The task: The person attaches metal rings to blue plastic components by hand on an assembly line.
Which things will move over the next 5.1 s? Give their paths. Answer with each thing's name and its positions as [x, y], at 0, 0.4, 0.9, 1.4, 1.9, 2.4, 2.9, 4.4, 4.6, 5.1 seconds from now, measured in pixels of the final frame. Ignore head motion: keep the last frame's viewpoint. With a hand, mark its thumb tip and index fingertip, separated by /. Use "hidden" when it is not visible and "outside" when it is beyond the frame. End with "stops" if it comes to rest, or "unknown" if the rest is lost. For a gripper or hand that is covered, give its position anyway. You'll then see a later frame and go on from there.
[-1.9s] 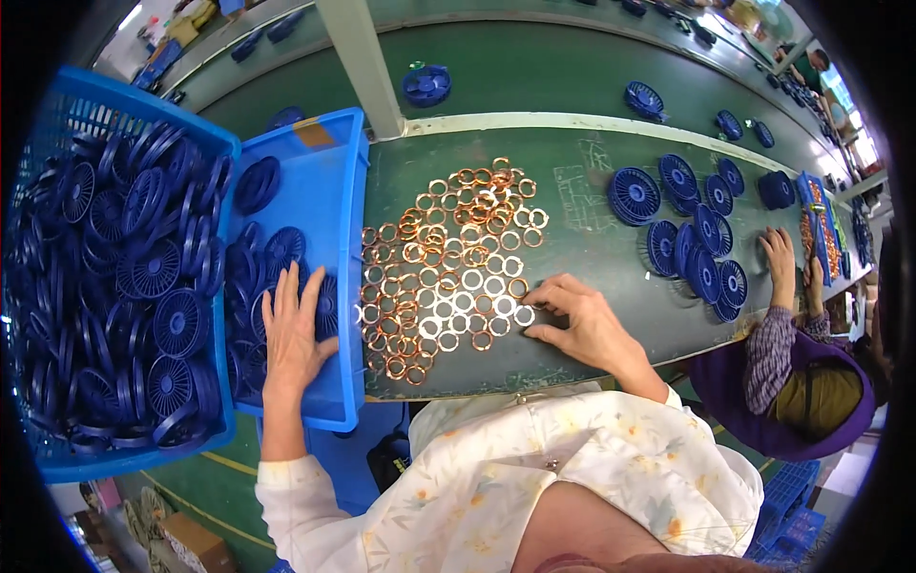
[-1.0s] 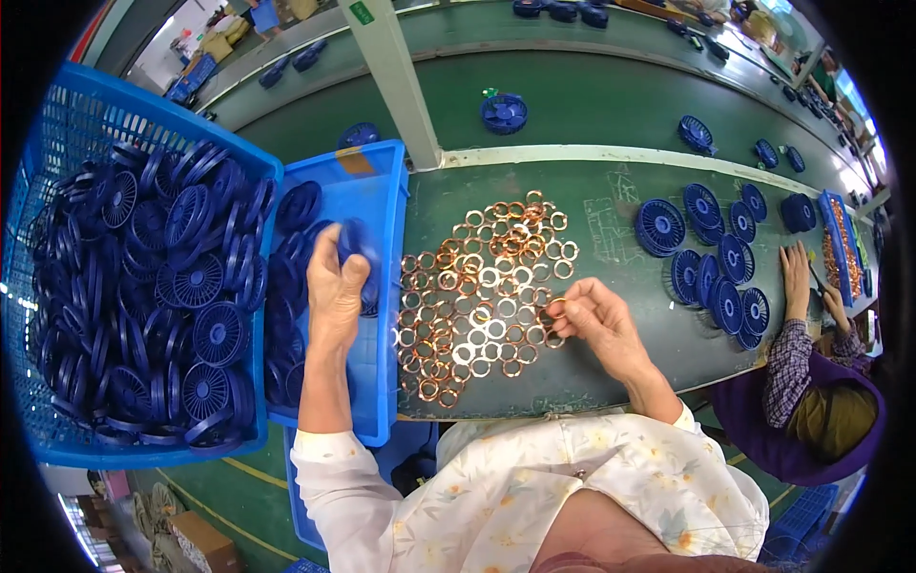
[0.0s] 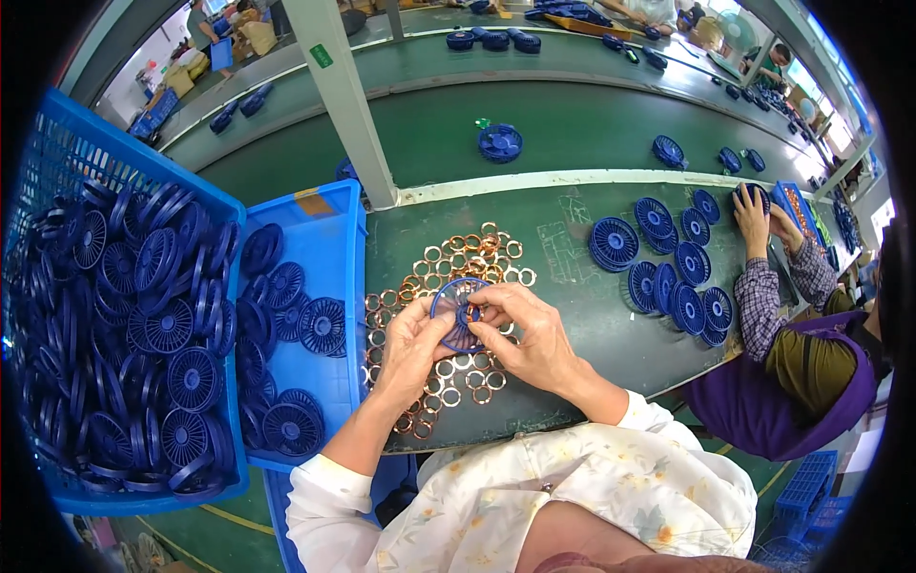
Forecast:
blue plastic fan grille: [461, 315] [462, 311] [459, 313] [477, 335] [668, 245] [665, 251] hidden hidden hidden hidden
copper metal ring: [471, 312] [466, 311] [462, 311] [477, 335] hidden hidden hidden hidden hidden hidden
blue plastic fan grille: hidden hidden hidden hidden hidden [327, 315] [338, 323] [417, 286] [450, 299] [464, 311]
copper metal ring: hidden hidden hidden hidden hidden [527, 274] [528, 290] [466, 302] [475, 310] [470, 310]
left hand: [449, 317]/[456, 304] [450, 314]/[457, 295] [448, 310]/[460, 294] [474, 337]/[470, 324] [320, 311]/[308, 287] [337, 334]/[320, 289] [355, 341]/[342, 302] [399, 284]/[405, 267] [424, 290]/[441, 285] [449, 308]/[458, 298]
right hand: [479, 328]/[475, 303] [474, 329]/[471, 304] [471, 326]/[467, 302] [474, 347]/[468, 305] [663, 254]/[671, 242] [539, 290]/[539, 280] [541, 283]/[536, 279] [478, 321]/[468, 287] [480, 325]/[476, 291] [474, 325]/[473, 301]

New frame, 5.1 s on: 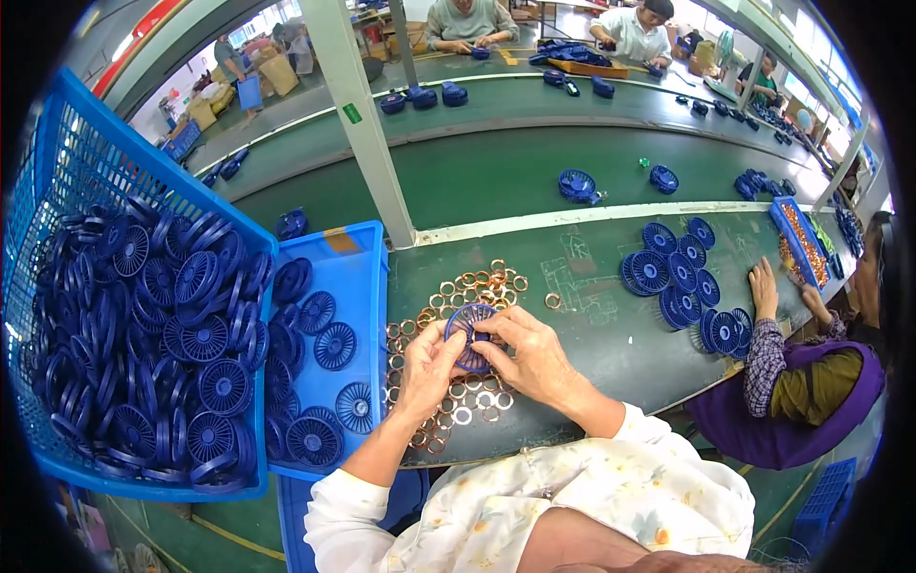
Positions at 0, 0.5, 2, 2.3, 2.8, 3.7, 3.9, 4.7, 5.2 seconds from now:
blue plastic fan grille: [474, 337] [475, 363] [636, 314] stops
blue plastic fan grille: hidden hidden [340, 342] [334, 318] [395, 305] [462, 336] [459, 338] [578, 308] [645, 331]
copper metal ring: [552, 301] [552, 301] [551, 304] [545, 318] [488, 328] [466, 332] [460, 337] hidden hidden
left hand: [461, 333]/[469, 326] [464, 349]/[475, 351] [366, 360]/[339, 331] [337, 319]/[330, 311] [374, 315]/[380, 308] [446, 338]/[454, 329] [444, 339]/[452, 332] [439, 346]/[428, 314] [339, 339]/[317, 324]
right hand: [482, 348]/[482, 327] [484, 374]/[479, 360] [558, 313]/[560, 308] [556, 311]/[553, 312] [492, 330]/[479, 319] [470, 348]/[469, 327] [469, 351]/[464, 334] [582, 322]/[585, 313] [537, 338]/[538, 326]

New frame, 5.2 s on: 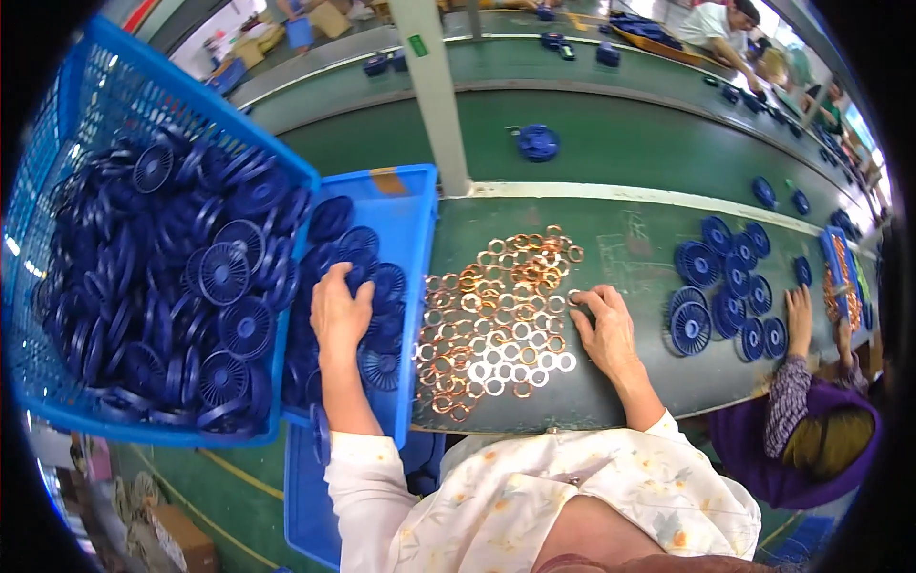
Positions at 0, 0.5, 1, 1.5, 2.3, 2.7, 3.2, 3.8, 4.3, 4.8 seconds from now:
blue plastic fan grille: hidden [367, 259] [377, 250] [381, 259] [433, 263] [506, 301] [510, 310] [518, 347] [531, 353] [700, 285]
copper metal ring: [575, 298] [579, 303] [533, 319] [467, 341] [552, 324] [533, 308] [515, 311] hidden hidden hidden
left hand: [370, 288]/[348, 269] [394, 293]/[379, 264] [410, 285]/[397, 263] [408, 286]/[397, 276] [414, 277]/[412, 263] [483, 300]/[493, 291] [493, 305]/[504, 295] [495, 326]/[505, 329] [522, 359]/[525, 333] [415, 272]/[406, 248]
right hand: [578, 313]/[582, 301] [591, 297]/[586, 299] [375, 447]/[362, 438] [474, 335]/[468, 324] [551, 331]/[538, 309] [533, 324]/[530, 295] [517, 321]/[518, 301] [513, 367]/[509, 352] [523, 362]/[515, 328] [689, 287]/[698, 270]

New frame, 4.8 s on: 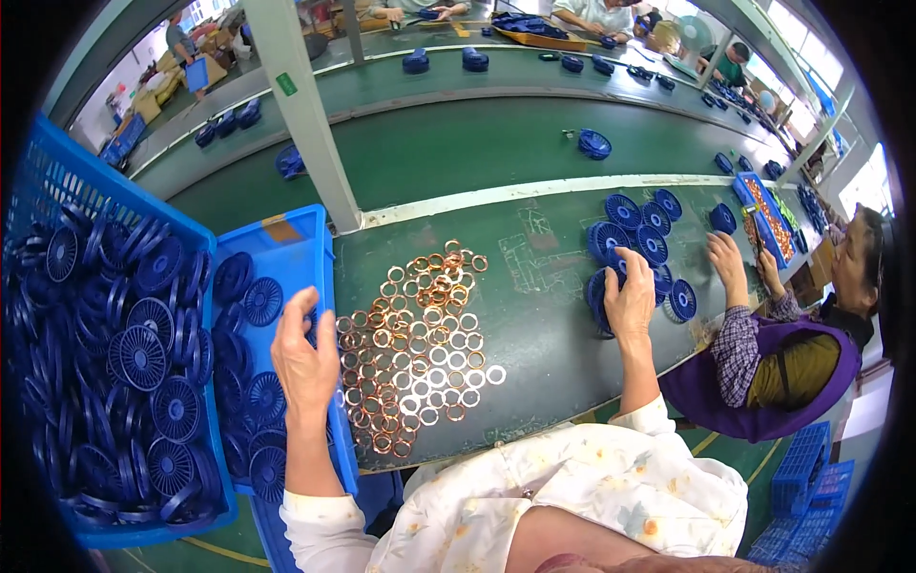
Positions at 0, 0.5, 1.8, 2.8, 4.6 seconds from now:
blue plastic fan grille: [618, 266] [620, 309] stops
blue plastic fan grille: hidden [306, 317] [418, 324] [422, 326] [619, 255]
copper metal ring: hidden [486, 267] [445, 321] [428, 327] hidden
left hand: [325, 317]/[312, 294] [323, 327]/[289, 298] [394, 315]/[414, 311] [401, 319]/[417, 316] [350, 346]/[323, 302]
right hand: [608, 269]/[614, 251] [487, 277]/[488, 269] [452, 329]/[439, 309] [435, 340]/[429, 317] [588, 269]/[594, 261]

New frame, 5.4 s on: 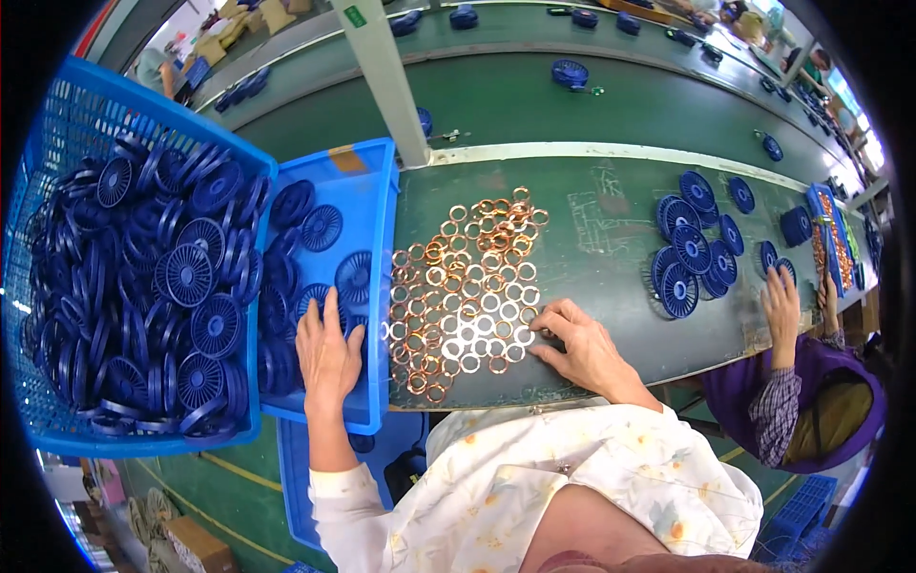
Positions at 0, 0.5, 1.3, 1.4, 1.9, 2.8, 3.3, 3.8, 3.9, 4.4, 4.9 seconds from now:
blue plastic fan grille: [316, 307] [332, 299] [490, 255] [493, 258] [489, 267] [501, 275] [513, 287] [694, 236] [716, 232] [725, 246] [725, 246]
copper metal ring: [525, 337] [564, 317] [556, 269] [544, 266] [495, 262] hidden hidden hidden hidden hidden hidden
copper metal ring: hidden hidden hidden hidden hidden hidden hidden hidden hidden [540, 223] [556, 241]
left hand: [355, 332]/[325, 290] [352, 310]/[331, 272] [471, 239]/[484, 243] [468, 243]/[482, 245] [473, 269]/[481, 254] [490, 279]/[496, 258] [506, 292]/[509, 268] [397, 229]/[383, 203] [356, 226]/[338, 205] [367, 251]/[335, 228] [370, 279]/[358, 229]
right hand: [538, 350]/[538, 329] [560, 327]/[565, 314] [557, 280]/[549, 257] [541, 285]/[534, 257] [501, 283]/[500, 258] [507, 282]/[507, 264] [512, 295]/[512, 262] [689, 235]/[696, 230] [709, 235]/[718, 226] [550, 234]/[551, 227] [561, 237]/[557, 238]

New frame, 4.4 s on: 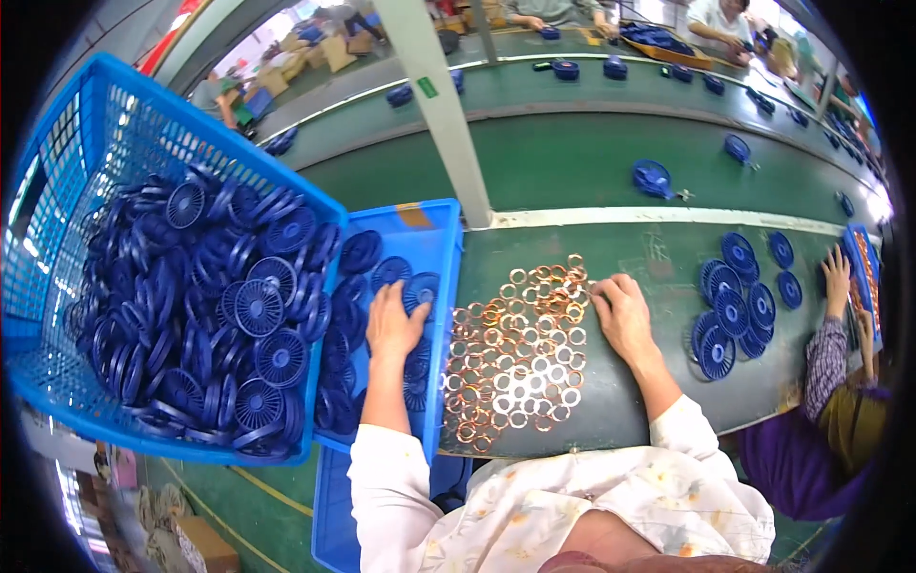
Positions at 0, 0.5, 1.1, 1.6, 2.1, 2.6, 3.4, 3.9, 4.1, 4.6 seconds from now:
blue plastic fan grille: [419, 294] [419, 303] [473, 277] [530, 317] [528, 328] [547, 351] [720, 295] [711, 344] stops
copper metal ring: [591, 288] [604, 306] [581, 311] [546, 318] [548, 334] [550, 348] hidden hidden hidden hidden
blue plastic fan grille: [391, 276] [391, 276] [391, 276] [391, 276] [391, 276] [391, 276] [391, 276] [391, 276] [398, 282] [408, 285]
copper metal ring: hidden hidden hidden hidden hidden hidden hidden [580, 262] [596, 267] [594, 316]
left hand: [428, 306]/[398, 281] [429, 332]/[420, 284] [449, 275]/[464, 269] [512, 305]/[530, 306] [515, 316]/[530, 318] [543, 344]/[548, 337] [425, 284]/[414, 266] [431, 309]/[407, 276] [430, 301]/[408, 279] [419, 295]/[385, 267]
right hand: [600, 299]/[600, 292] [609, 302]/[606, 303] [589, 310]/[580, 296] [547, 332]/[546, 307] [535, 341]/[534, 321] [550, 361]/[560, 326] [711, 300]/[723, 281] [591, 266]/[583, 258] [597, 274]/[601, 270] [599, 312]/[596, 307]

